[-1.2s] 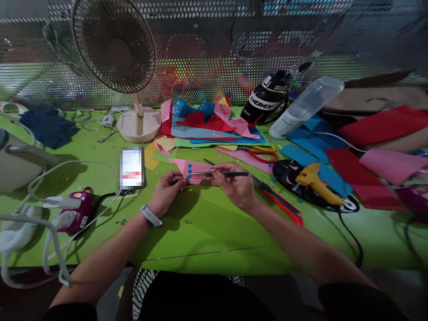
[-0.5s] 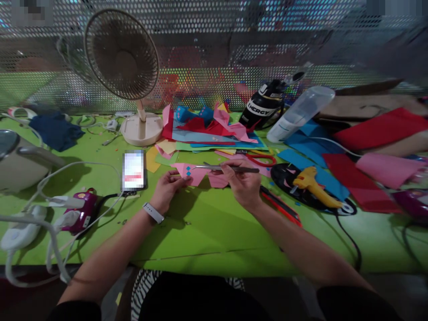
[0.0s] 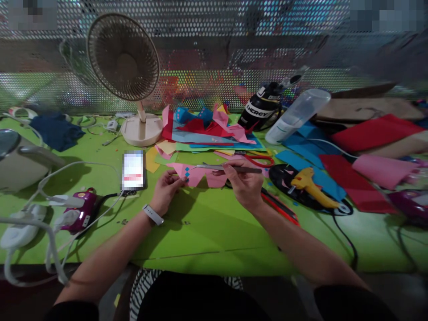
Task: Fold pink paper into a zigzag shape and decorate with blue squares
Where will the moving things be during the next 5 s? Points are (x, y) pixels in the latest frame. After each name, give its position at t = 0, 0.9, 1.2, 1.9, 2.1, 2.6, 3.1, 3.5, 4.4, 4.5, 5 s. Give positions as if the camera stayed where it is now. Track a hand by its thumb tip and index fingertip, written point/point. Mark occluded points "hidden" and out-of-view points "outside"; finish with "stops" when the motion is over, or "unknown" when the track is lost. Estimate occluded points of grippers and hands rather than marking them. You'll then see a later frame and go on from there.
pink zigzag paper with blue squares: (199, 175) (189, 165) stops
metal tweezers: (231, 169) (209, 205) (209, 205) (209, 205) (209, 205) (209, 205) (209, 205) (209, 205) (260, 183) (264, 185) (298, 163)
left hand: (188, 178)/(181, 173) (177, 170)/(171, 166) (175, 173)/(169, 168) (187, 182)/(187, 183) (188, 183)/(187, 184) (190, 185)/(190, 185) (191, 188)/(191, 188) (176, 169)/(172, 170) (179, 171)/(174, 178) (181, 172)/(175, 178) (183, 172)/(177, 176)
right hand: (224, 168)/(224, 166) (243, 194)/(225, 187) (251, 182)/(242, 177) (248, 157)/(243, 156) (261, 148)/(256, 147) (274, 156)/(270, 157) (268, 163)/(265, 165) (212, 215)/(218, 203) (261, 183)/(263, 186) (259, 185)/(260, 189) (293, 159)/(286, 161)

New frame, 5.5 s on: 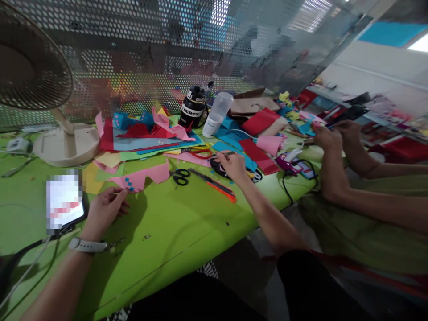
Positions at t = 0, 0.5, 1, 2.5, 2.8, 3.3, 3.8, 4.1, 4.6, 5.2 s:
metal tweezers: (224, 155) (225, 155) (225, 156) (171, 199) (165, 198) (168, 211) stops
red and black utility knife: (218, 186) (218, 186) (218, 186) (218, 186) (218, 186) (218, 186) (218, 191) (211, 187) (200, 180) (209, 186)
left hand: (131, 190)/(129, 194) (131, 190)/(128, 193) (132, 191)/(130, 194) (144, 201)/(143, 208) (141, 204)/(139, 213) (129, 195)/(127, 207) (129, 192)/(124, 194) (128, 188)/(124, 193) (118, 186)/(114, 189) (122, 188)/(124, 188)
right hand: (218, 153)/(215, 156) (218, 152)/(217, 156) (218, 154)/(216, 158) (168, 203)/(160, 202) (169, 203)/(158, 201) (200, 191)/(194, 183) (207, 186)/(203, 181) (201, 181)/(199, 176) (183, 184)/(183, 183) (238, 174)/(241, 165)

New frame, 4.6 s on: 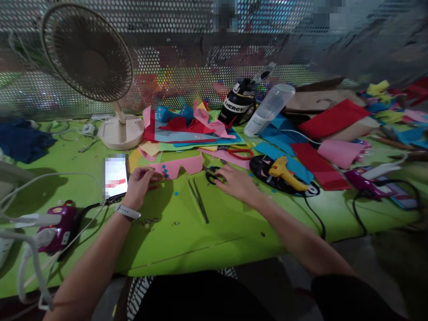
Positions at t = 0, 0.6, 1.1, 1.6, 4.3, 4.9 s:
yellow glue gun: (286, 174) (284, 170) (294, 164) (216, 167) hidden (210, 173)
red and black utility knife: (235, 177) (245, 185) stops
left hand: (156, 169)/(153, 171) (159, 171)/(161, 172) (158, 165)/(154, 167) (167, 175)/(150, 163) (162, 172)/(156, 166) (162, 172)/(157, 166)
right hand: (216, 179)/(216, 177) (284, 179)/(290, 168) (286, 169)/(293, 166) (214, 177)/(214, 180) unknown

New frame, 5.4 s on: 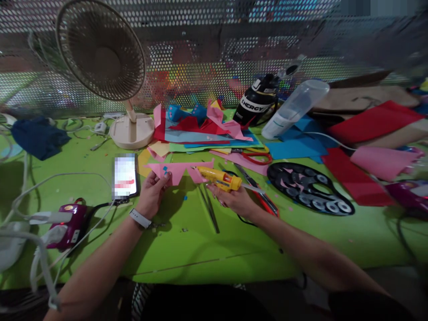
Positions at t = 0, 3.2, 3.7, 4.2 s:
pink zigzag paper with blue squares: (181, 171) (181, 172) (175, 165) (175, 167)
yellow glue gun: hidden (221, 181) (236, 177) (290, 184)

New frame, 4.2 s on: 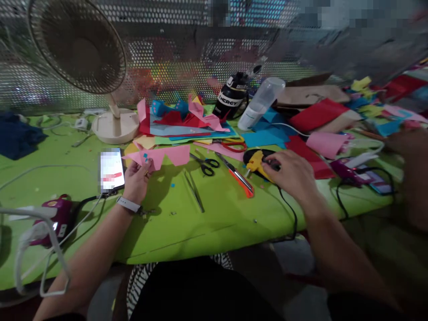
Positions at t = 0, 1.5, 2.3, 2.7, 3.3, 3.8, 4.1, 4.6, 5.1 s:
pink zigzag paper with blue squares: (160, 157) (161, 157) (164, 160) (176, 166) (179, 168) stops
metal tweezers: (195, 191) (199, 177) (207, 174) (223, 159) (223, 160) stops
small blue paper square: (173, 185) (173, 185) (176, 180) (188, 164) stops
left hand: (153, 160)/(146, 155) (152, 161)/(147, 157) (155, 162)/(150, 157) (167, 167)/(163, 162) (169, 169)/(166, 164) stops
right hand: (259, 164)/(262, 162) (187, 183)/(182, 181) (195, 178)/(189, 177) (211, 158)/(204, 161) (209, 160)/(203, 161) (210, 162)/(204, 160) stops

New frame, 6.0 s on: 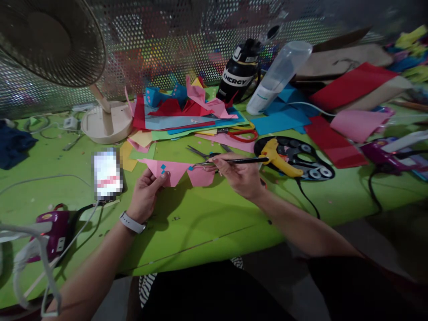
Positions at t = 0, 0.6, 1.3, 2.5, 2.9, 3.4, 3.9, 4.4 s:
pink zigzag paper with blue squares: (181, 172) (181, 172) (185, 175) (187, 178) (185, 176) (185, 176) (184, 179) (154, 163)
metal tweezers: (232, 162) (233, 162) (215, 168) (213, 169) (213, 166) (212, 166) (211, 168) (226, 158)
small blue paper square: (191, 169) (191, 168) (196, 173) (198, 177) (195, 174) (196, 175) (194, 177) (166, 159)
left hand: (169, 174)/(166, 166) (168, 174)/(165, 166) (173, 177)/(170, 169) (175, 179)/(174, 171) (173, 176)/(171, 169) (173, 178)/(170, 169) (179, 188)/(176, 170) (154, 168)/(147, 167)
right hand: (214, 164)/(208, 161) (215, 163)/(209, 161) (199, 181)/(197, 168) (199, 183)/(195, 169) (199, 176)/(196, 164) (200, 176)/(196, 164) (198, 180)/(193, 167) (218, 169)/(206, 161)

